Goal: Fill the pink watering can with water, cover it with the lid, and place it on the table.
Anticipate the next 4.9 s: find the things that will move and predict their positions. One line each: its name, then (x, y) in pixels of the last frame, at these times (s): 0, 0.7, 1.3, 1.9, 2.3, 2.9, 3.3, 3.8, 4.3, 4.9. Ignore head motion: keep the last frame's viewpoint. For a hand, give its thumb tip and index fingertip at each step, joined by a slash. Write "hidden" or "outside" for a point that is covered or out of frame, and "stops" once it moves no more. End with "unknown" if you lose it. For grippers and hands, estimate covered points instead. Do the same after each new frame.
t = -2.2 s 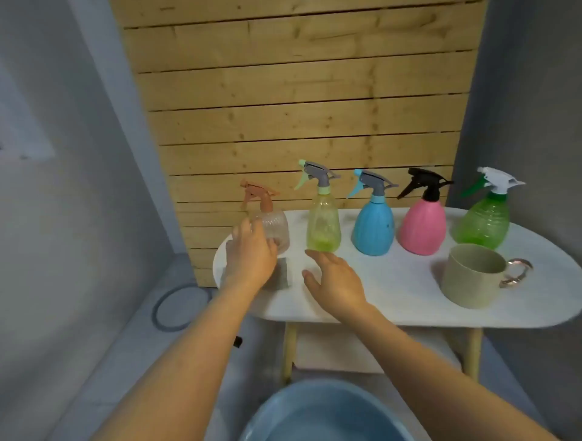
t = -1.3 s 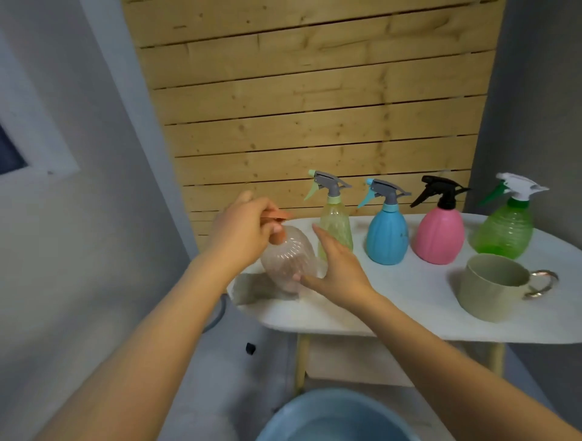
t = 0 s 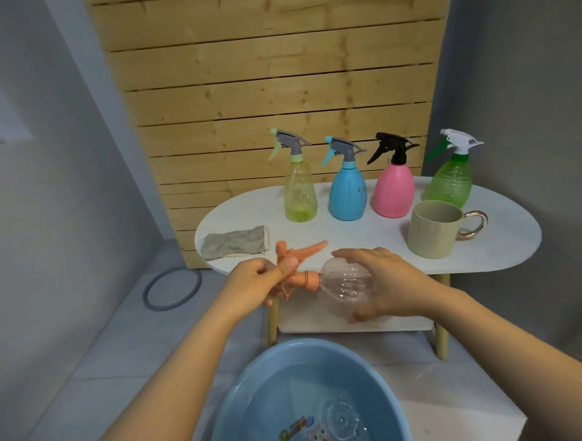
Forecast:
translucent pink ribbed bottle: (346, 280) (341, 271) (367, 261) (359, 253) (350, 254) (356, 251) (359, 248) (352, 253) (327, 283) (279, 371)
orange spray head with tube: (293, 269) (284, 282) (256, 266) (292, 247) stops
beige mug with copper handle: (435, 229) (435, 229) (435, 229) (435, 229) (435, 229) (433, 229) (421, 230) (412, 231) (383, 244) (328, 328)
left hand: (296, 257)/(288, 280) (284, 252)/(278, 276) (249, 244)/(252, 260) (288, 234)/(294, 238) (345, 267)/(336, 224) (375, 258)/(343, 217) (376, 254)/(346, 215) (369, 259)/(339, 222) (346, 297)/(313, 246) (300, 380)/(266, 335)
right hand: (346, 316)/(330, 248) (340, 300)/(329, 234) (352, 275)/(372, 226) (343, 258)/(371, 222) (348, 252)/(355, 221) (442, 227)/(454, 210) (425, 228)/(446, 207) (420, 232)/(440, 230) (405, 245)/(420, 255) (343, 310)/(350, 326)

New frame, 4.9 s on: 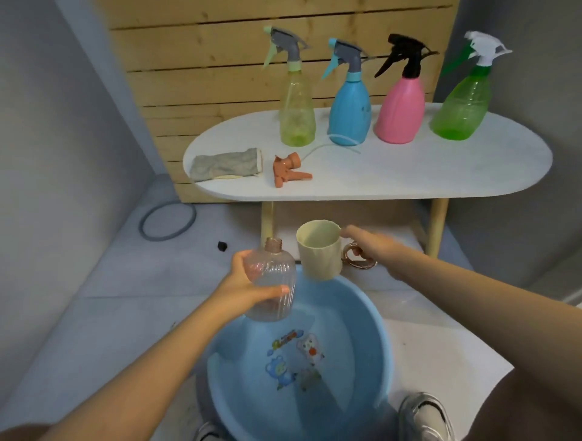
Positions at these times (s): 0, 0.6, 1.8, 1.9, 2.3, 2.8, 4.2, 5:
translucent pink ribbed bottle: (270, 283) (271, 316) (261, 319) (271, 319) (291, 318) (296, 315) stops
beige mug with copper handle: (320, 249) (310, 303) (310, 311) (313, 303) (326, 280) (316, 276) (314, 272) (313, 269)
left hand: (290, 289)/(258, 253) (293, 324)/(259, 299) (281, 322)/(243, 303) (292, 329)/(250, 298) (310, 333)/(275, 294) (315, 329)/(280, 290) stops
right hand: (337, 231)/(343, 246) (312, 293)/(328, 301) (318, 300)/(334, 315) (322, 293)/(338, 309) (342, 272)/(364, 286) (330, 268)/(355, 281) (326, 268)/(347, 271) (320, 268)/(344, 272)

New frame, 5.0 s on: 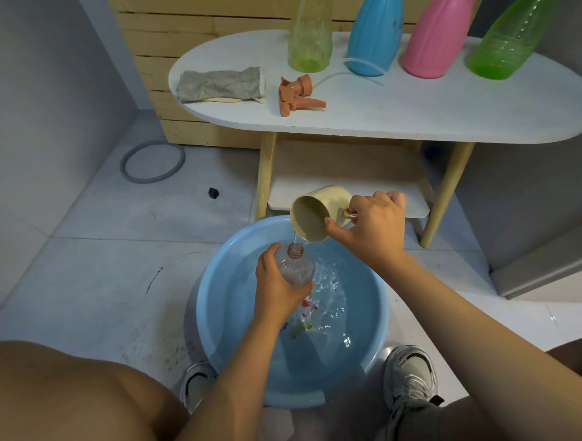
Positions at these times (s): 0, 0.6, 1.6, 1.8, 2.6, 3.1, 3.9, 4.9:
translucent pink ribbed bottle: (296, 268) (297, 267) (296, 267) (297, 266) (294, 260) (287, 257) (257, 271) (265, 271)
beige mug with copper handle: (319, 214) (317, 213) (312, 207) (312, 206) (315, 203) (330, 221) (310, 278) (316, 240)
left hand: (314, 281)/(278, 241) (316, 280)/(280, 240) (318, 282)/(275, 247) (318, 280)/(277, 245) (319, 271)/(278, 237) (311, 268)/(267, 243) (282, 279)/(240, 260) (291, 282)/(244, 255)
right hand: (327, 213)/(353, 220) (323, 217)/(350, 220) (321, 218)/(347, 217) (322, 217)/(348, 217) (326, 214)/(351, 216) (338, 219)/(357, 227) (297, 281)/(322, 284) (332, 233)/(351, 248)

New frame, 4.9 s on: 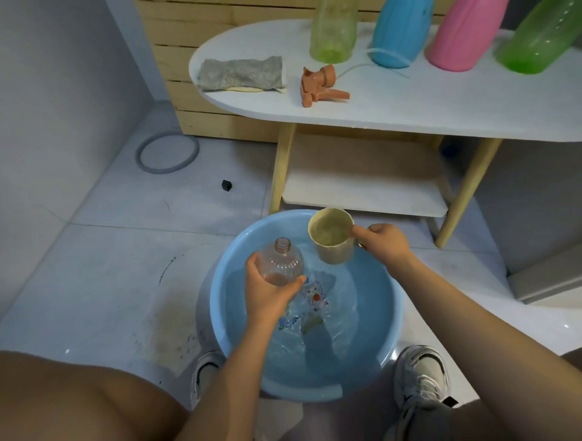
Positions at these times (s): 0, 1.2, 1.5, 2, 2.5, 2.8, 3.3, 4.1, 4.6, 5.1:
translucent pink ribbed bottle: (280, 264) (292, 259) (292, 259) (293, 259) stops
beige mug with copper handle: (332, 235) (318, 214) (318, 212) (321, 211) (321, 207) (321, 206) (322, 201) (316, 196) (310, 191) (310, 190)
left hand: (306, 276)/(258, 248) (317, 272)/(273, 242) (318, 272)/(272, 241) (319, 272)/(274, 242) (319, 271)/(275, 242) (319, 272)/(275, 242) (320, 270)/(277, 241) stops
right hand: (349, 228)/(368, 244) (331, 211)/(355, 220) (331, 210)/(354, 217) (330, 208)/(355, 215) (330, 208)/(355, 214) (330, 205)/(355, 213) (329, 204)/(355, 209) (323, 204)/(351, 207) stops

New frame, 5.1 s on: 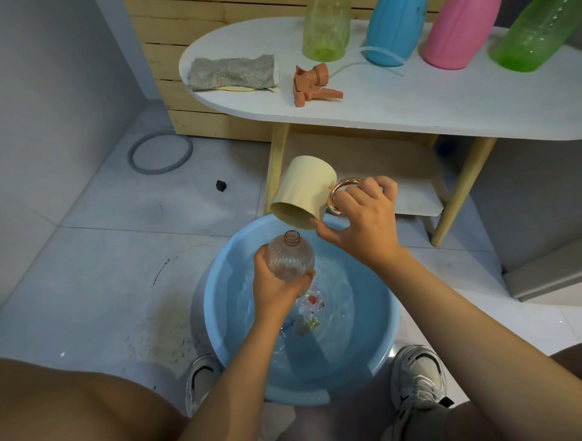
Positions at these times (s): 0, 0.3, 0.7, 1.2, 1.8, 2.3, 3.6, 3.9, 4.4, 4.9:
translucent pink ribbed bottle: (290, 257) (288, 254) (291, 230) (325, 73) outside outside (428, 1) stops
orange spray head with tube: (312, 85) (312, 85) (312, 85) (312, 85) (312, 85) (312, 85) (306, 81) outside outside outside
beige mug with copper handle: (304, 192) (329, 191) (351, 184) (497, 32) outside outside outside stops
left hand: (316, 269)/(273, 242) (314, 267)/(271, 239) (317, 247)/(271, 209) (335, 140)/(281, 76) (390, 76)/(341, 20) (419, 72)/(369, 25) (310, 81)/(313, 79) outside outside outside
right hand: (316, 207)/(343, 206) (337, 186)/(364, 208) (370, 170)/(363, 193) (453, 73)/(452, 104) (530, 39)/(502, 67) (501, 44)/(496, 33) (444, 24)/(439, 8) (414, 4)/outside outside outside

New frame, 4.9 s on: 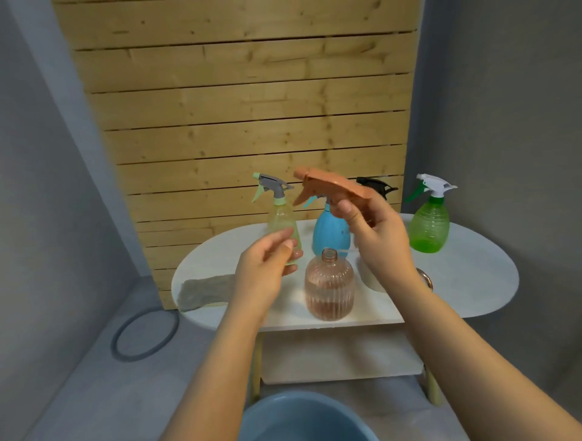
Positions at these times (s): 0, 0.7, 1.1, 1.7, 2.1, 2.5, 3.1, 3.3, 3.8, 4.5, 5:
orange spray head with tube: (329, 187) (326, 173) (329, 160) (338, 157) (318, 173) (307, 207) (321, 237) (324, 234) (330, 231) (331, 233) (328, 236)
left hand: (285, 240)/(291, 227) (327, 256)/(331, 246) (327, 258)/(327, 242) (328, 257)/(333, 247) (327, 258)/(331, 250) (324, 258)/(322, 243) (315, 264)/(313, 249) (317, 264)/(321, 251) (332, 267)/(322, 246) (339, 277)/(314, 253) (342, 278)/(313, 253)
right hand: (338, 200)/(338, 192) (337, 173)/(333, 169) (346, 164)/(337, 164) (354, 164)/(346, 165) (334, 177)/(325, 182) (319, 211)/(316, 216) (326, 250)/(322, 243) (324, 251)/(326, 245) (318, 249)/(341, 250) (314, 253)/(323, 246) (329, 252)/(327, 244)

